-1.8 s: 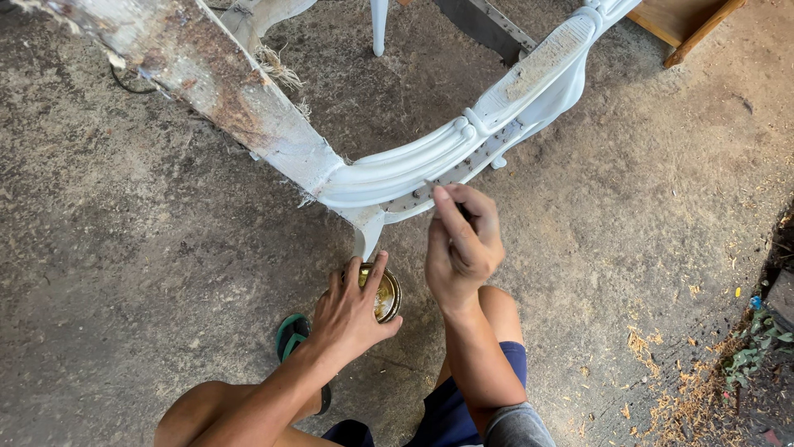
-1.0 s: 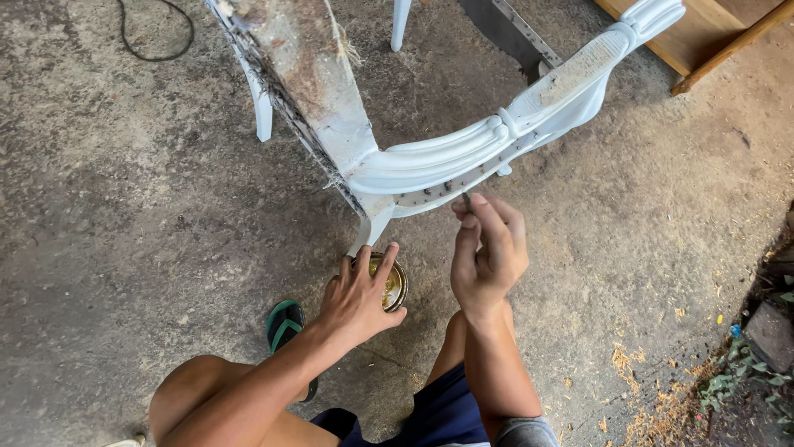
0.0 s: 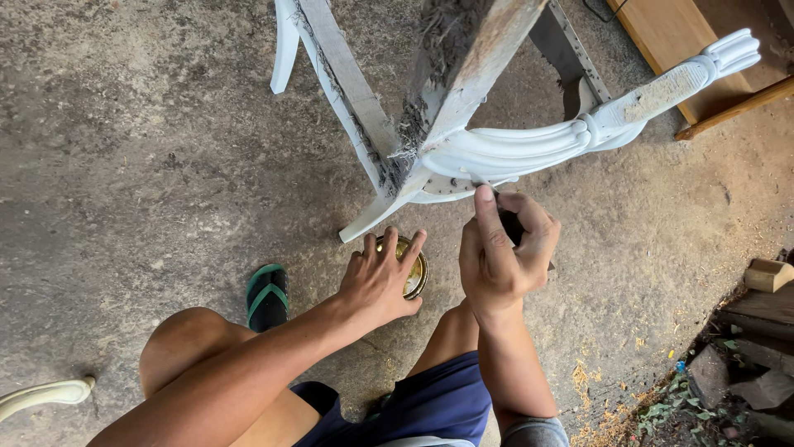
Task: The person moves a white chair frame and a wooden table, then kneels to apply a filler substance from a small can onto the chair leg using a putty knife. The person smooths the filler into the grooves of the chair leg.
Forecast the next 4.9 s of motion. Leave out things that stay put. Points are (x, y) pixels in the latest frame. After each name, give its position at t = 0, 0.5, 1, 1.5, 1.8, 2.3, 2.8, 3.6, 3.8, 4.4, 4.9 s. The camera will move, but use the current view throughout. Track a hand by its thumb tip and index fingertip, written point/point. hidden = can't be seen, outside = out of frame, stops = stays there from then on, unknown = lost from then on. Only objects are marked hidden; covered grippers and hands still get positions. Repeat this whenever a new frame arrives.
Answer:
narrow metal putty knife: (506, 219) (500, 215) (505, 212) (506, 212) (503, 209) (501, 208) (506, 211) (520, 204) (516, 206) (510, 203) (506, 199)
left hand: (413, 306)/(418, 229) (416, 305)/(419, 228) (418, 304)/(419, 227) (419, 302)/(421, 226) (420, 303)/(422, 226) (421, 304)/(423, 228) (423, 302)/(423, 227) stops
right hand: (486, 208)/(479, 190) (480, 209)/(474, 187) (486, 214)/(480, 187) (484, 211)/(478, 187) (485, 207)/(478, 184) (481, 207)/(473, 181) (516, 211)/(503, 194) (500, 191)/(479, 179) (502, 197)/(474, 179) (496, 193)/(466, 173) (492, 193)/(466, 171)

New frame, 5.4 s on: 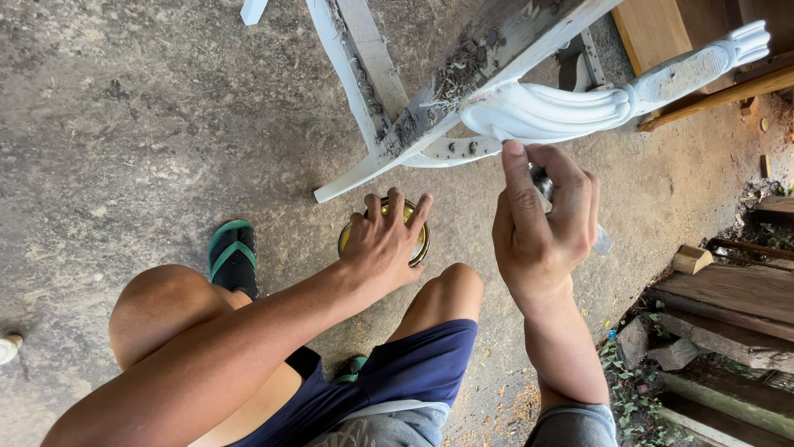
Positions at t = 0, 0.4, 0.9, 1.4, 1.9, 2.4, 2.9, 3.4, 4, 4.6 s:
small yellow can of filler: (385, 235) (405, 232) (405, 237) (407, 241) (410, 247) (423, 233) (426, 255) (424, 266) (402, 256) (356, 260)
narrow metal putty knife: (543, 186) (527, 211) (569, 242) (566, 255) (527, 297) (522, 342) (581, 327) (555, 283) (564, 263) (597, 249)
left hand: (418, 274)/(424, 193) (416, 268)/(421, 188) (410, 271)/(412, 197) (415, 275)/(415, 200) (418, 269)/(417, 200) (436, 248)/(435, 174) (434, 269)/(432, 202) (427, 283)/(429, 233) (406, 271)/(413, 224) (358, 284)/(357, 236)
right hand: (522, 177)/(510, 143) (536, 225)/(537, 203) (562, 242)/(578, 232) (559, 231)/(586, 222) (520, 309)/(536, 294) (524, 340)/(531, 326) (580, 333)/(588, 324) (549, 290)/(562, 278) (554, 270)/(566, 259) (585, 258)/(607, 249)

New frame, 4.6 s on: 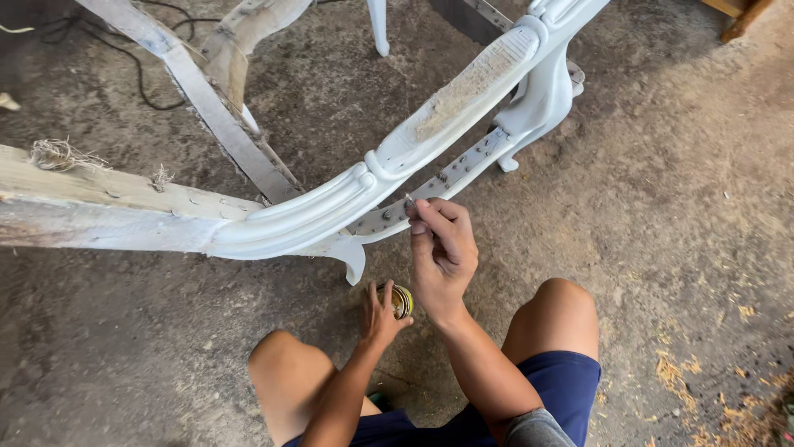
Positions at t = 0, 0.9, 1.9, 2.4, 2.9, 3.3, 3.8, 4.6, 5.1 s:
small yellow can of filler: (398, 302) (395, 318) (396, 316) stops
narrow metal putty knife: (416, 211) (433, 206) (437, 203) (436, 203) (434, 202) (434, 203) (433, 204) (567, 233) (610, 222)
left hand: (411, 322)/(390, 281) (402, 332)/(383, 288) stops
right hand: (417, 224)/(419, 207) (413, 215)/(424, 199) (430, 219)/(435, 194) (428, 220)/(432, 193) (424, 215)/(430, 194) (426, 214)/(431, 195) (436, 220)/(435, 197) (576, 228)/(577, 204) (615, 217)/(624, 192)

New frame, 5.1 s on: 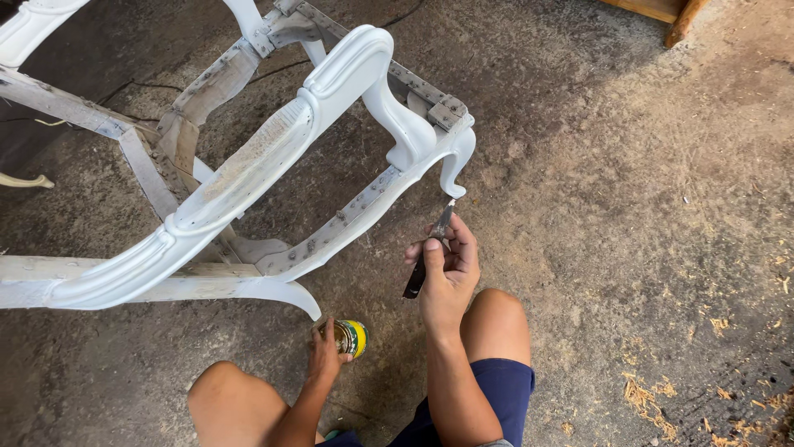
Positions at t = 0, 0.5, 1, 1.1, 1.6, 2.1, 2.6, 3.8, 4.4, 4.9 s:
small yellow can of filler: (347, 339) (357, 340) (373, 310) (381, 302) (392, 300) (391, 298) (388, 302) hidden hidden hidden
narrow metal putty knife: (432, 246) (413, 244) (407, 237) (408, 236) (388, 157) (339, 129) (355, 121) (342, 115) (335, 114) (334, 121)
left hand: (352, 358)/(330, 314) (364, 359)/(338, 319) (373, 333)/(357, 288) (381, 324)/(368, 278) (389, 322)/(383, 278) (388, 321)/(383, 277) (386, 319)/(380, 276) (390, 299)/(382, 281) stops
right hand: (432, 240)/(446, 216) (414, 241)/(418, 226) (407, 234)/(414, 218) (409, 233)/(415, 217) (387, 158)/(387, 140) (342, 136)/(345, 130) (354, 138)/(354, 113) (330, 141)/(336, 111) (326, 134)/(334, 105) (326, 146)/(333, 114)

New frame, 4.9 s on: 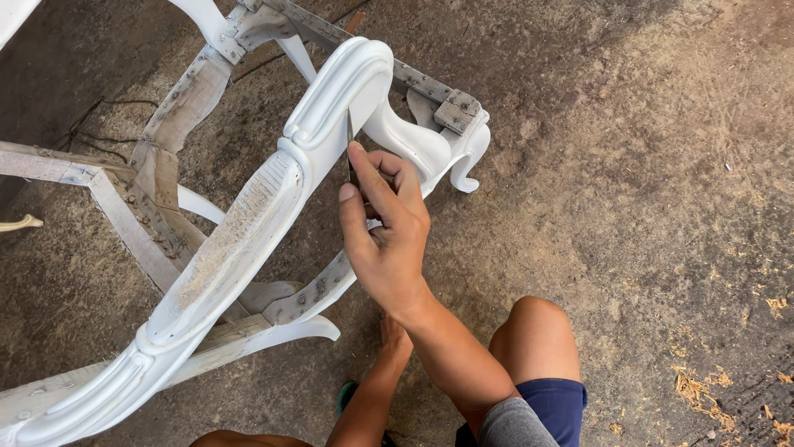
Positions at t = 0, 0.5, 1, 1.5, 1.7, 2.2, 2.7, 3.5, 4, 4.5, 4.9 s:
narrow metal putty knife: (351, 156) (363, 157) (358, 174) (361, 152) (358, 148) (342, 182) (356, 157) (389, 135) (376, 137) (342, 201) (431, 228)
left hand: (419, 308)/(404, 288) (419, 307)/(403, 288) (419, 306)/(403, 286) (421, 306)/(405, 286) (422, 306)/(405, 285) (421, 317)/(408, 281) (420, 327)/(406, 281) stops
right hand: (345, 191)/(349, 149) (360, 189)/(365, 148) (349, 201)/(356, 160) (355, 186)/(358, 144) (352, 179)/(357, 134) (338, 207)/(337, 164) (367, 190)/(356, 156) (391, 147)/(387, 116) (383, 151)/(376, 118) (349, 204)/(339, 178) (430, 217)/(436, 201)

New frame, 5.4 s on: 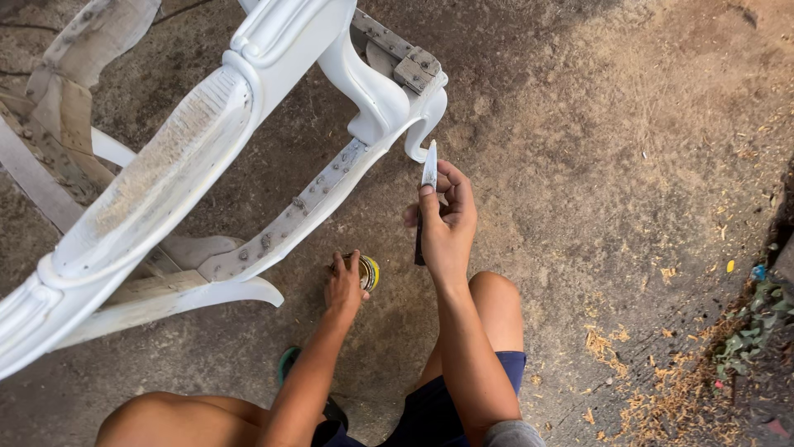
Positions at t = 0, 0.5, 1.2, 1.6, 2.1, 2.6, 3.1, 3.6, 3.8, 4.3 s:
small yellow can of filler: (366, 273) (382, 275) (457, 208) (442, 226) (430, 233) (415, 241) (396, 252) (397, 248) (400, 251) (404, 252)
narrow metal putty knife: (427, 196) (457, 241) (466, 214) (398, 188) (424, 185) (425, 182) (410, 177) (392, 172) (389, 175) (393, 182)
left hand: (366, 297)/(355, 251) (378, 296)/(375, 247) (440, 227)/(454, 186) (466, 239)/(474, 199) (467, 250)/(461, 209) (466, 247)/(447, 205) (414, 284)/(372, 236) (416, 264)/(371, 238) (423, 269)/(376, 233) (427, 270)/(387, 234)
right hand: (427, 189)/(435, 166) (454, 236)/(457, 214) (463, 223)/(469, 206) (400, 198)/(398, 185) (411, 199)/(404, 180) (416, 195)/(408, 181) (425, 186)/(409, 173) (406, 182)/(393, 171) stops

